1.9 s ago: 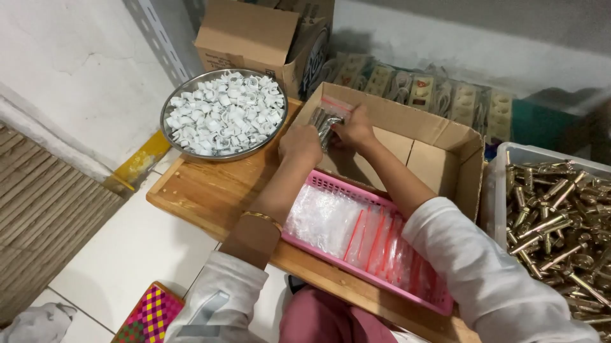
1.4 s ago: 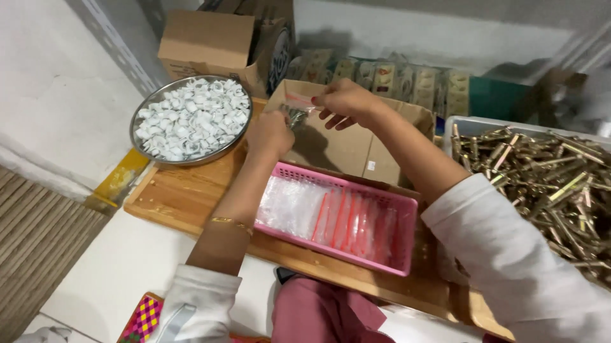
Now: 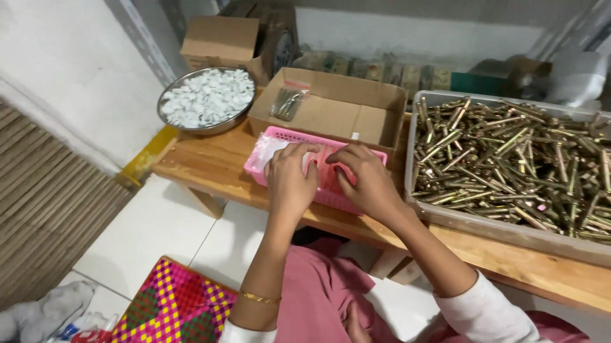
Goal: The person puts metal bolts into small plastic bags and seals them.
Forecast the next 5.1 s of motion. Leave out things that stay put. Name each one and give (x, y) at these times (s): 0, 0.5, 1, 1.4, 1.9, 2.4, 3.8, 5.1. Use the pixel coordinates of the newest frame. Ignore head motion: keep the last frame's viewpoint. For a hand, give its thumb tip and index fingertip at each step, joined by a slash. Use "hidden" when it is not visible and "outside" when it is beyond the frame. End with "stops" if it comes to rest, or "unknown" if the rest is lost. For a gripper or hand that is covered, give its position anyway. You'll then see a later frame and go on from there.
clear zip bag with red seal: hidden hidden hidden hidden (308, 158) (339, 156) (527, 130) (501, 120)
left hand: (313, 166)/(319, 154) (291, 175)/(291, 157) (293, 173)/(293, 160) (294, 174)/(293, 158) (319, 177)/(301, 132) (349, 171)/(337, 119) (525, 168)/(530, 159) (507, 159)/(508, 157)
right hand: (340, 171)/(330, 165) (308, 175)/(293, 172) (307, 168)/(302, 167) (309, 175)/(310, 143) (309, 147)/(306, 122) (337, 142)/(331, 136) (527, 155)/(534, 164) (522, 164)/(527, 165)

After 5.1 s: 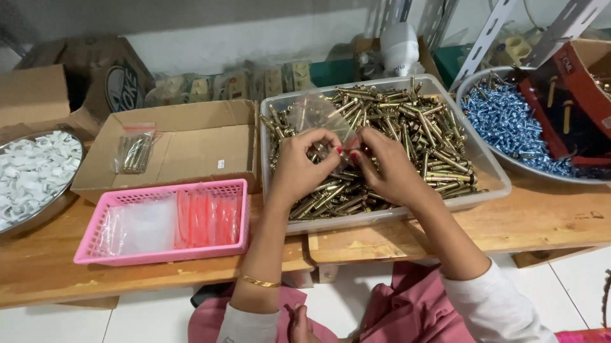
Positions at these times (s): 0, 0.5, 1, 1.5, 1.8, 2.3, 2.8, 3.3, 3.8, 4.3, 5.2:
clear zip bag with red seal: (320, 119) (319, 120) (322, 118) (319, 156) (310, 177) (273, 136) (292, 153) (319, 179) (319, 186) (315, 183) (306, 121)
brass-colored metal bolt: hidden hidden hidden hidden hidden hidden (320, 168) (345, 121) (326, 184) (322, 180) (304, 157)
left hand: (337, 154)/(337, 152) (327, 144)/(328, 138) (334, 140)/(337, 133) (354, 158)/(364, 137) (329, 134)/(353, 139) (266, 103)/(278, 83) (290, 124)/(299, 97) (324, 153)/(363, 142) (322, 142)/(360, 158) (312, 122)/(366, 150) (280, 151)/(298, 122)
right hand: (352, 152)/(355, 153) (346, 152)/(342, 154) (342, 155)/(340, 156) (342, 152)/(337, 145) (342, 161)/(333, 161) (337, 146)/(328, 145) (328, 171)/(329, 167) (352, 114)/(355, 96) (345, 177)/(338, 170) (345, 160)/(337, 162) (356, 125)/(324, 133)

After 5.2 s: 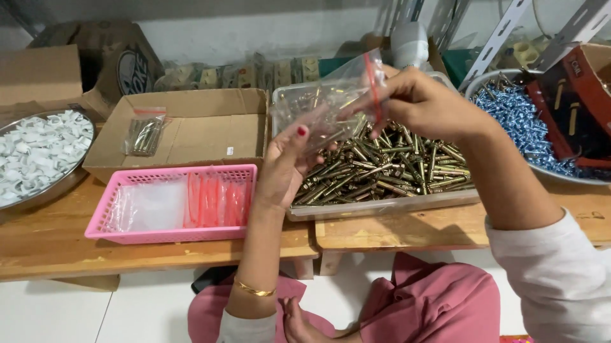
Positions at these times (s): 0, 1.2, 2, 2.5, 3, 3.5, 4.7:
clear zip bag with red seal: (331, 103) (319, 119) (316, 121) (322, 123) (326, 131) (325, 135) (326, 137)
brass-colored metal bolt: (327, 140) (307, 151) (306, 153) (308, 154) (311, 159) stops
brass-colored metal bolt: hidden hidden (369, 143) (382, 103) (342, 131) (328, 146) (308, 158)
left hand: (305, 132)/(321, 105) (275, 120)/(301, 111) (277, 121)/(308, 107) (285, 122)/(316, 107) (289, 127)/(321, 112) (285, 126)/(319, 111) (283, 125)/(319, 109)
right hand: (381, 110)/(348, 116) (354, 154)/(362, 149) (370, 129)/(362, 121) (397, 98)/(400, 84) (356, 141)/(363, 131) (356, 146)/(353, 131) (355, 146)/(344, 147)

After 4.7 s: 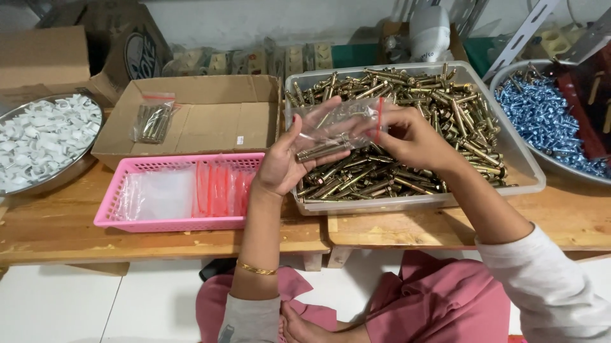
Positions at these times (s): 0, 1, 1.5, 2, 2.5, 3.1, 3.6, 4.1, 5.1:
clear zip bag with red seal: (339, 128) (329, 117) (332, 118) (339, 122) (337, 125) (329, 121) (338, 126) (341, 127) (333, 119)
brass-colored metal bolt: hidden hidden (409, 100) (364, 116) (330, 132) (319, 135) (320, 140) (321, 142) (312, 139)
left hand: (295, 114)/(332, 98) (283, 110)/(319, 88) (285, 112)/(320, 90) (292, 112)/(327, 93) (291, 110)/(325, 90) (285, 106)/(319, 85) (293, 110)/(327, 88) (297, 110)/(333, 88) (283, 108)/(317, 82)
right hand: (369, 137)/(358, 139) (383, 153)/(377, 150) (422, 97)/(418, 90) (379, 122)/(382, 106) (351, 123)/(357, 113) (361, 119)/(349, 119) (359, 134)/(350, 126) (355, 131)/(351, 122) (346, 178)/(337, 168)

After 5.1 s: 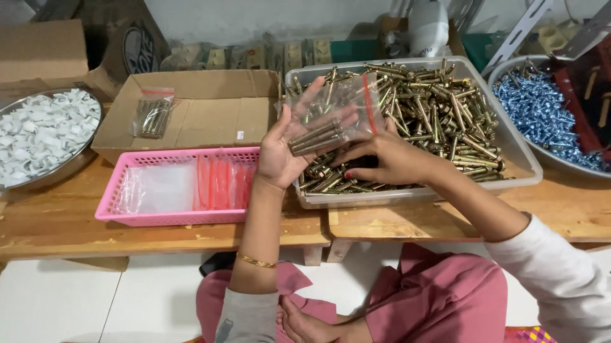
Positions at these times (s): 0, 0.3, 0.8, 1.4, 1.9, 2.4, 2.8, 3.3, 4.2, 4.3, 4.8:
brass-colored metal bolt: hidden hidden hidden (350, 164) (427, 83) (364, 103) (331, 117) (317, 127) (311, 129) stops
right hand: (348, 173)/(338, 164) (358, 167)/(352, 162) (356, 177)/(357, 170) (362, 162)/(355, 155) (453, 83)/(445, 73) (390, 97)/(383, 89) (354, 114)/(346, 100) (350, 112)/(360, 110) (383, 108)/(368, 107) (401, 96)/(389, 93) (357, 196)/(342, 186)

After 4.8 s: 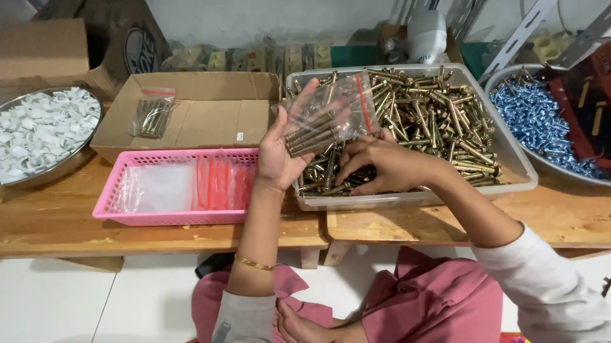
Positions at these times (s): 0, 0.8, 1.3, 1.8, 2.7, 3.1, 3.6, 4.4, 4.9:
brass-colored metal bolt: hidden hidden hidden (343, 178) (403, 105) (374, 109) (350, 110) (319, 124) (317, 127)
left hand: (284, 104)/(314, 81) (286, 104)/(316, 82) (285, 103)/(317, 81) (283, 105)/(317, 82) (288, 106)/(320, 83) (296, 107)/(329, 87) (293, 104)/(323, 83) (288, 105)/(321, 83) (287, 106)/(317, 83)
right hand: (356, 199)/(341, 188) (359, 198)/(339, 186) (360, 198)/(343, 189) (351, 182)/(348, 173) (422, 105)/(421, 98) (387, 114)/(394, 95) (375, 107)/(388, 100) (379, 116)/(350, 113) (381, 126)/(348, 112)

